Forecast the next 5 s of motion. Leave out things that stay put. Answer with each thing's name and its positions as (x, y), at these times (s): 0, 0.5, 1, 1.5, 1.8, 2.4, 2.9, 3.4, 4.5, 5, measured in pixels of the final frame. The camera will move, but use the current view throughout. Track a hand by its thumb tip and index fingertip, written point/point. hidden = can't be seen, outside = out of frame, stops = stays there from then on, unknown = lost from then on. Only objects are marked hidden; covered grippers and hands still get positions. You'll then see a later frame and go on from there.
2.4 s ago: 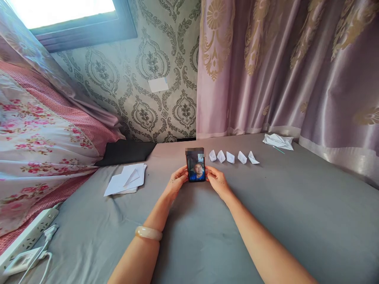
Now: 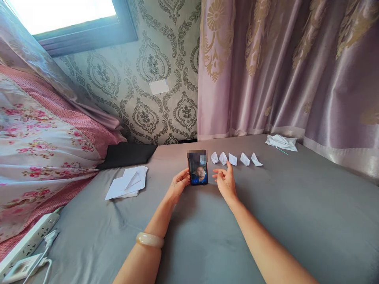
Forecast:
right hand: (219, 172)/(226, 161) (219, 172)/(224, 161) (212, 180)/(205, 176) (213, 179)/(205, 177) (212, 179)/(205, 176) (216, 175)/(214, 162) (211, 179)/(203, 174) (211, 180)/(203, 174) (211, 180)/(203, 174) (214, 177)/(214, 161)

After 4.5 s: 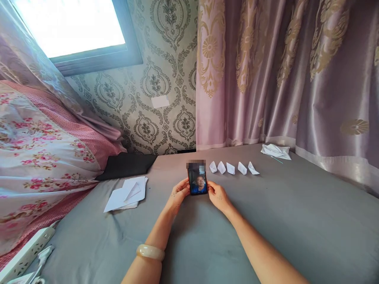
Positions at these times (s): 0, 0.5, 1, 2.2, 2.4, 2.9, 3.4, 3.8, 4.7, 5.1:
right hand: (210, 189)/(202, 184) (213, 186)/(212, 170) (209, 191)/(201, 183) (209, 191)/(202, 181) (210, 191)/(201, 181) (210, 191)/(202, 182) (209, 190)/(201, 182) (208, 186)/(202, 184) (209, 185)/(203, 179) (208, 184)/(202, 181)

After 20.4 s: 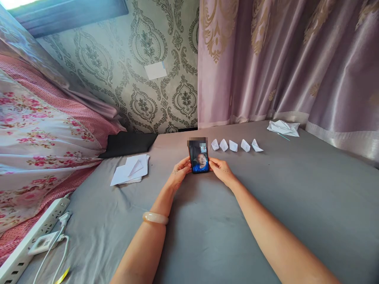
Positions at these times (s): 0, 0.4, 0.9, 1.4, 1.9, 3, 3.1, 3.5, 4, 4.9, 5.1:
right hand: (208, 161)/(203, 158) (207, 161)/(202, 158) (207, 161)/(202, 157) (208, 161)/(202, 159) (204, 165)/(199, 162) (202, 166)/(197, 164) (203, 165)/(199, 161) (205, 162)/(201, 159) stops

